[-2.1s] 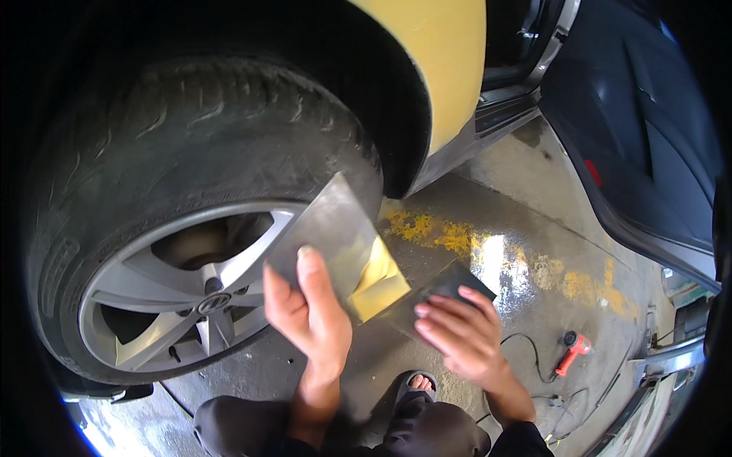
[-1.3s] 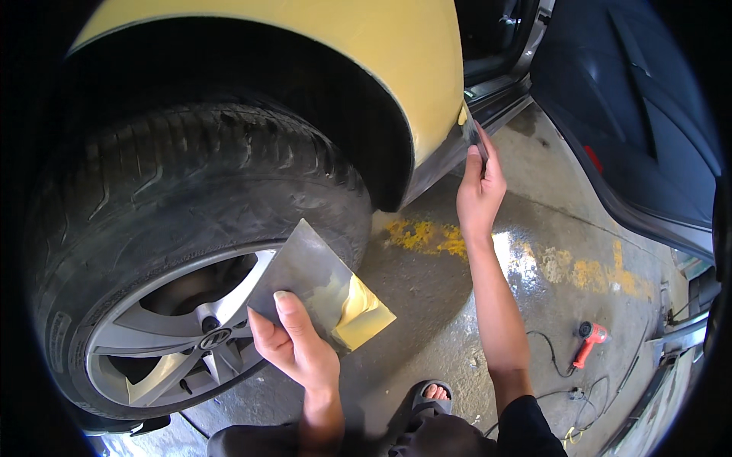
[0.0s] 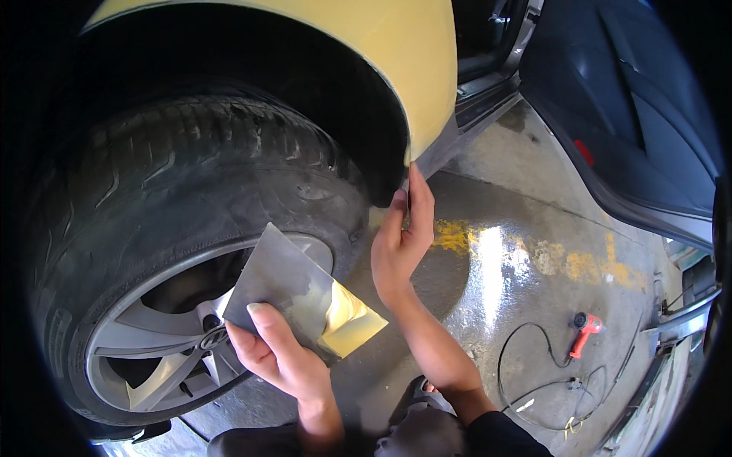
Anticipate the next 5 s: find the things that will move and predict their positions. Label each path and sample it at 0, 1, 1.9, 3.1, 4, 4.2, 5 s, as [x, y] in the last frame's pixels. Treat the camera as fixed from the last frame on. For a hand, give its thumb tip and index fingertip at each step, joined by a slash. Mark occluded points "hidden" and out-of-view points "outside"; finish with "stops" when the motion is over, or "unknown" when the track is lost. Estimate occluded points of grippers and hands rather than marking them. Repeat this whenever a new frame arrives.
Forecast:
metal plate with yellow filler: [299, 297] [343, 277] [308, 288] [286, 307] [346, 277] [318, 281] [298, 293]
metal putty spreader: [408, 181] [431, 307] [465, 124] [419, 210] [426, 309] [436, 310] [467, 114]
left hand: [252, 314]/[253, 287] [324, 286]/[319, 271] [264, 297]/[267, 275] [241, 320]/[242, 293] [326, 285]/[320, 272] [282, 299]/[282, 275] [254, 309]/[254, 282]
right hand: [401, 203]/[411, 171] [426, 342]/[416, 334] [468, 145]/[471, 123] [420, 242]/[427, 214] [419, 348]/[403, 341] [436, 338]/[429, 330] [474, 133]/[472, 109]

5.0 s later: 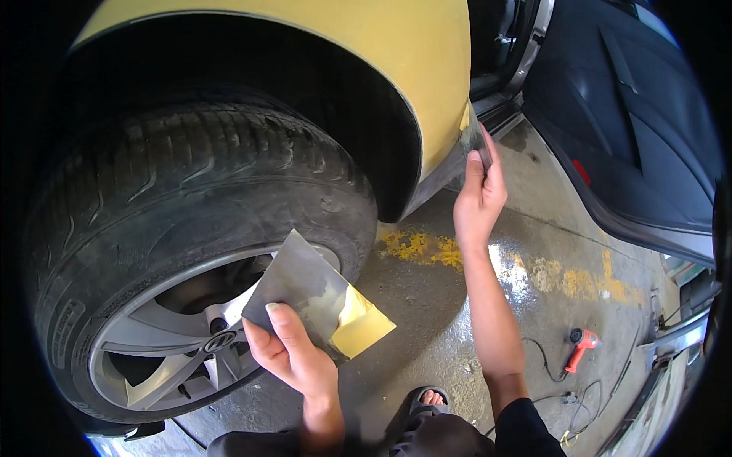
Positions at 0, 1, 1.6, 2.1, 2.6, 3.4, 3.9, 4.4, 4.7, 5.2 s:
metal plate with yellow filler: [315, 298] [297, 313] [339, 298] [344, 291] [325, 296] [313, 298] [283, 316] [320, 317] [314, 308] [287, 308]
metal putty spreader: [474, 137] [405, 176] [438, 325] [416, 333] [503, 146] [467, 117] [418, 152] [454, 309] [430, 319] [442, 286]
left hand: [271, 312]/[271, 287] [247, 326]/[247, 299] [310, 310]/[299, 285] [317, 298]/[320, 285] [275, 306]/[283, 285] [268, 309]/[275, 288] [229, 328]/[234, 303] [285, 328]/[284, 299] [287, 321]/[284, 301] [249, 324]/[253, 296]
right hand: [479, 155]/[478, 132] [413, 212]/[423, 181] [441, 336]/[434, 316] [411, 370]/[393, 363] [507, 169]/[514, 139] [469, 146]/[474, 112] [412, 186]/[427, 149] [463, 340]/[473, 301] [434, 341]/[428, 322] [461, 320]/[460, 298]

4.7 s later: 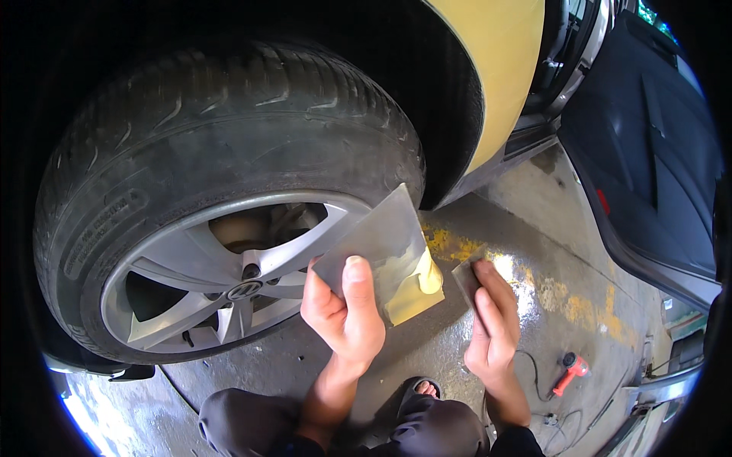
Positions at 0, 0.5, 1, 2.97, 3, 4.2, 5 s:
metal plate with yellow filler: [382, 252] [356, 249] [359, 255] [350, 263] [352, 262] [343, 270] [327, 272]
metal putty spreader: [469, 288] [484, 260] [552, 112] [440, 293] [454, 282] [562, 49] [478, 110]
left hand: [355, 260]/[353, 243] [317, 258]/[324, 233] [316, 258]/[322, 236] [315, 279]/[318, 252] [321, 275]/[323, 252] [295, 282]/[298, 244] [268, 289]/[274, 253]
right hand: [467, 311]/[468, 289] [494, 294]/[498, 272] [560, 131]/[558, 104] [445, 315]/[445, 294] [452, 313]/[450, 296] [578, 87]/[572, 47] [469, 159]/[484, 101]

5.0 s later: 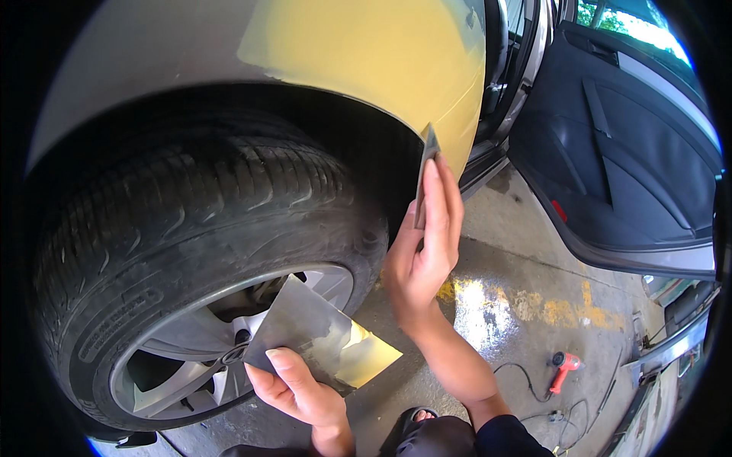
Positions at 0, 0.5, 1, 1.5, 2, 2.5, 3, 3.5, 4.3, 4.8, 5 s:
metal plate with yellow filler: [318, 335] [337, 330] [351, 329] [383, 316] [389, 313] [384, 316] [415, 309] [410, 305] [472, 350] stops
metal putty spreader: [426, 174] [475, 296] [441, 334] [482, 277] [495, 272] [493, 303] [504, 309] [496, 289] [516, 241] [490, 248] [495, 243]
left hand: [271, 356]/[269, 326] [300, 345]/[298, 320] [322, 343]/[317, 319] [354, 322]/[356, 300] [354, 309]/[361, 292] [351, 314]/[354, 294] [388, 308]/[387, 290] [388, 301]/[389, 287] [475, 320]/[478, 323] [474, 322]/[478, 324] [461, 315]/[468, 315]
right hand: [422, 216]/[429, 168] [502, 320]/[508, 283] [448, 357]/[423, 333] [510, 298]/[499, 273] [538, 290]/[527, 263] [522, 338]/[522, 300] [528, 337]/[517, 312] [518, 312]/[509, 293] [547, 271]/[532, 243] [525, 269]/[505, 246] [529, 267]/[507, 248]

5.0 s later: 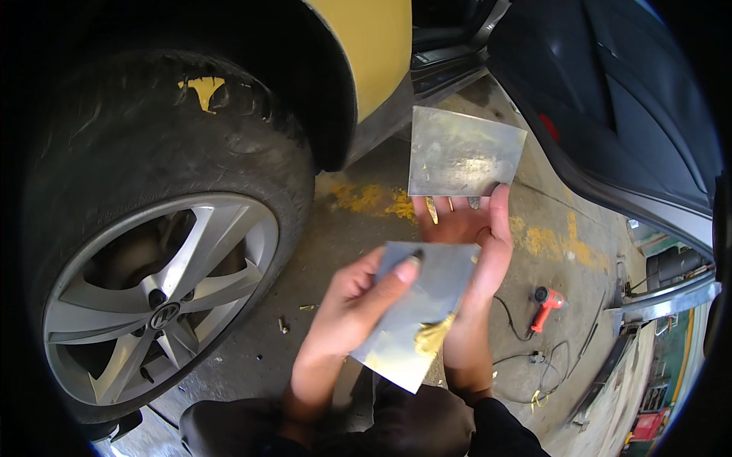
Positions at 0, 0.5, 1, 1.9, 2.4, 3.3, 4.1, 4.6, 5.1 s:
metal plate with yellow filler: [416, 311] [374, 270] [313, 231] [365, 257] [441, 263] [431, 294] [440, 316] [441, 314] [437, 319]
metal putty spreader: [463, 153] [492, 178] [437, 287] [444, 282] [505, 224] [508, 181] [513, 184] [526, 191] [518, 187]
left hand: [406, 261]/[420, 258] [342, 232]/[363, 223] [275, 241]/[278, 219] [344, 289]/[337, 249] [412, 288]/[407, 262] [419, 257]/[430, 252] [439, 278]/[450, 277] [436, 279]/[441, 280] [432, 280]/[442, 280]
right hand: [515, 192]/[482, 161] [534, 206]/[515, 189] [467, 294]/[468, 262] [469, 284]/[470, 261] [552, 232]/[549, 207] [543, 212]/[520, 183] [552, 224]/[527, 188] [555, 225]/[530, 192] [556, 217]/[534, 187]

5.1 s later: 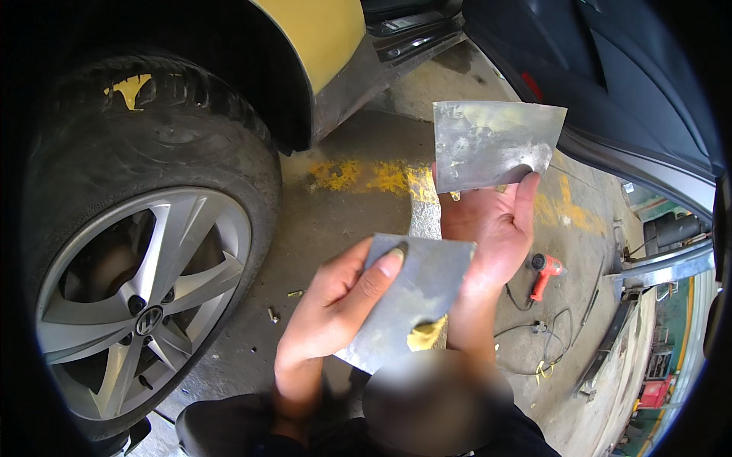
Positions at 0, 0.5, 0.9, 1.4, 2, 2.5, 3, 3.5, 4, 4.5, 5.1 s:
metal plate with yellow filler: [409, 305] [343, 257] [359, 253] [307, 230] [373, 240] [340, 228] [312, 249] [325, 254] [340, 287] [339, 279] [319, 274]
metal putty spreader: [495, 145] [438, 197] [429, 289] [413, 290] [446, 256] [455, 275] [442, 289] [434, 287] [426, 279] [435, 260] [421, 242]
left hand: [397, 261]/[413, 258] [349, 227]/[364, 248] [346, 221]/[378, 229] [276, 227]/[292, 223] [340, 215]/[354, 212] [304, 239]/[295, 217] [279, 280]/[245, 259] [294, 292]/[262, 272] [313, 324]/[287, 300] [322, 327]/[257, 302] [310, 329]/[254, 293]
right hand: [543, 178]/[514, 144] [477, 194]/[468, 176] [465, 285]/[463, 243] [421, 294]/[423, 277] [462, 250]/[451, 240] [477, 283]/[490, 260] [468, 297]/[483, 263] [458, 293]/[473, 262] [461, 276]/[466, 252] [464, 258]/[465, 234] [456, 240]/[459, 201]

